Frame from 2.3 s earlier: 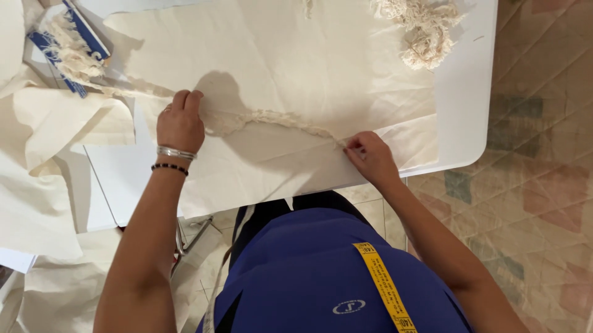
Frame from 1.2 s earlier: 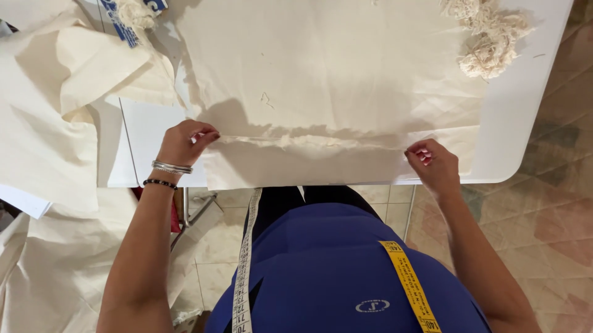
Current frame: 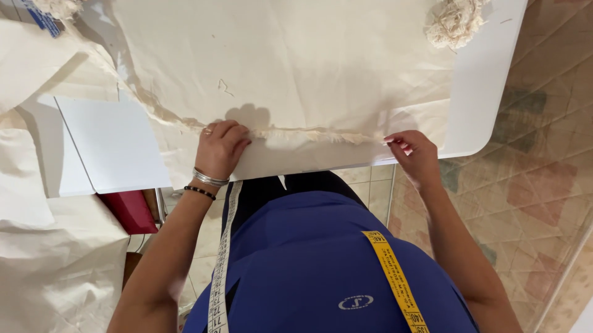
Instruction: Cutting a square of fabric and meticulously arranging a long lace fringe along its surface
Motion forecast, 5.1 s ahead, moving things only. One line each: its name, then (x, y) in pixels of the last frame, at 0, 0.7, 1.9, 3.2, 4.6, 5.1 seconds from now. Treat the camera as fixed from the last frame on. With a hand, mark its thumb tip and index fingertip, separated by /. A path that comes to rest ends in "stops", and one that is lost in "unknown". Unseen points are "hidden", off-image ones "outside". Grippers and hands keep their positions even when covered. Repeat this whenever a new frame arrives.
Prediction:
thin cream lace trim: (283, 136) (284, 122) (293, 124) (314, 131) (285, 125) (288, 124)
left hand: (249, 139)/(245, 133) (238, 121)/(234, 118) (300, 127)/(303, 112) (283, 136)/(280, 137) (324, 149)/(327, 144) (328, 155)/(336, 147)
right hand: (390, 145)/(388, 140) (404, 123)/(403, 119) (388, 121)/(391, 105) (421, 121)/(421, 111) (352, 135)/(351, 134) (350, 139)/(343, 134)

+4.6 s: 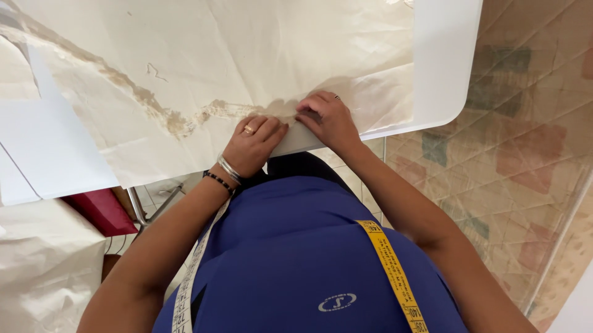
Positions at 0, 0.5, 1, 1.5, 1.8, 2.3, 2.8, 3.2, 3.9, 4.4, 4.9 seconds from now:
left hand: (273, 133)/(277, 126) (275, 138)/(284, 129) (279, 145)/(283, 124) (274, 150)/(278, 126) (272, 150)/(276, 129) (254, 139)/(253, 118) (291, 139)/(292, 122) (282, 144)/(286, 123) (281, 149)/(286, 124) (283, 150)/(286, 129) (281, 152)/(285, 133)
right hand: (305, 114)/(303, 114) (303, 119)/(294, 114) (305, 120)/(301, 106) (294, 113)/(294, 109) (299, 118)/(298, 117) (334, 115)/(334, 109) (312, 120)/(305, 118) (306, 118)/(297, 115) (313, 126)/(303, 125) (315, 125)/(311, 123) (314, 129)/(312, 127)

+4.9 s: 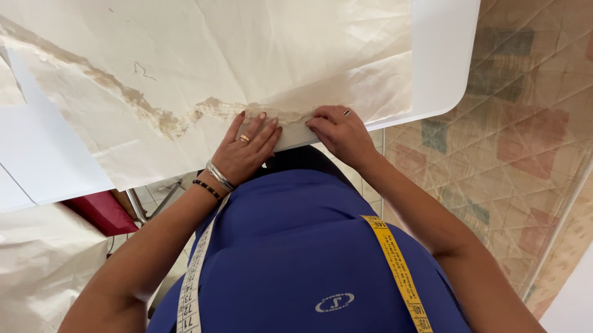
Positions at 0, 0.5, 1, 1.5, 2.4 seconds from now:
thin cream lace trim: (221, 107) (210, 112) (145, 136) (57, 166) (45, 177)
left hand: (277, 149)/(281, 130) (269, 130)/(271, 113) (250, 117)/(260, 118) (205, 162)/(203, 148) (56, 203)/(51, 190)
right hand: (309, 125)/(308, 122) (291, 118)/(292, 116) (278, 114)/(269, 101) (216, 155)/(223, 143) (253, 15)/(253, 10)

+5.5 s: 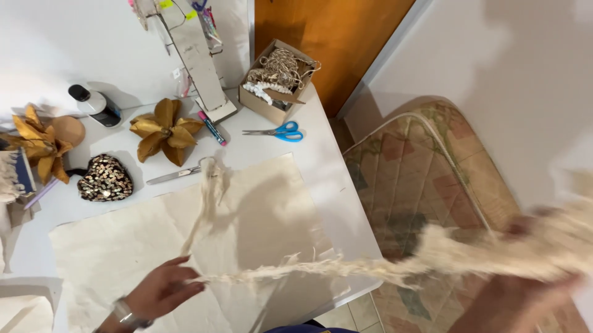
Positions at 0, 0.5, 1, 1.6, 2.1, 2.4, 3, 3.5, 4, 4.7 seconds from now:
thick cream fringe bundle: (482, 254) (282, 197) (273, 226) (274, 227) (259, 242) (262, 240) (263, 235) (263, 231) (267, 224) (284, 213)
left hand: (202, 289)/(205, 292) outside/(273, 323) outside outside outside outside/(207, 330) (217, 331)/(213, 323) (200, 324)/(202, 320) (179, 321)/(186, 316) (162, 325)/(165, 322)
right hand: (521, 232)/(527, 227) (300, 201)/(308, 170) (327, 218)/(326, 225) (335, 176)/(335, 177) outside/(192, 325) outside outside outside/(234, 330) (246, 327)/(244, 310) (270, 305)/(264, 304)

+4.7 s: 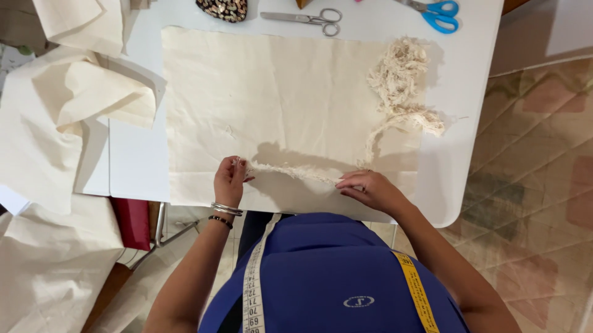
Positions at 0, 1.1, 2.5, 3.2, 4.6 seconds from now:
thick cream fringe bundle: (394, 111) (354, 153) (359, 93) (353, 98) (375, 166)
left hand: (239, 162)/(241, 160) (182, 43)/(177, 43) (182, 194)/(181, 196) (191, 196)/(189, 198) (222, 194)/(220, 192)
right hand: (342, 190)/(336, 187) (400, 196)/(403, 180) (444, 49)/(450, 56) (428, 51)/(435, 55) (270, 178)/(255, 162)

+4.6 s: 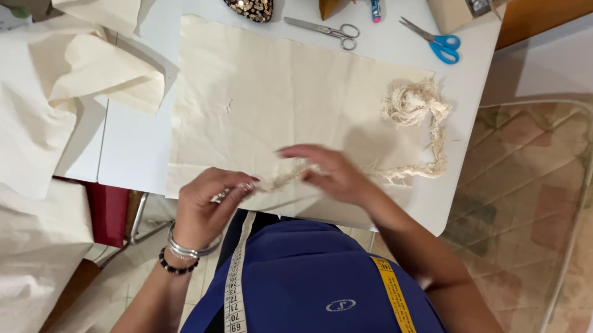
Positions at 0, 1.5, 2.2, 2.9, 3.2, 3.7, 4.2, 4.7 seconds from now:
thick cream fringe bundle: (408, 170) (350, 155) (369, 78) (369, 77) (378, 64) outside outside outside
left hand: (250, 185)/(249, 181) (201, 127)/(194, 130) (209, 58)/(204, 59) (201, 57)/(194, 57) (170, 58)/(164, 59) (141, 8)/(137, 17) outside (177, 183)/(172, 171)
right hand: (303, 172)/(285, 156) (356, 164)/(357, 161) (381, 104)/(382, 99) (386, 109)/(388, 97) (449, 99)/(447, 83) (524, 14)/(522, 3) (429, 60)/(450, 32) (432, 46)/(434, 20)

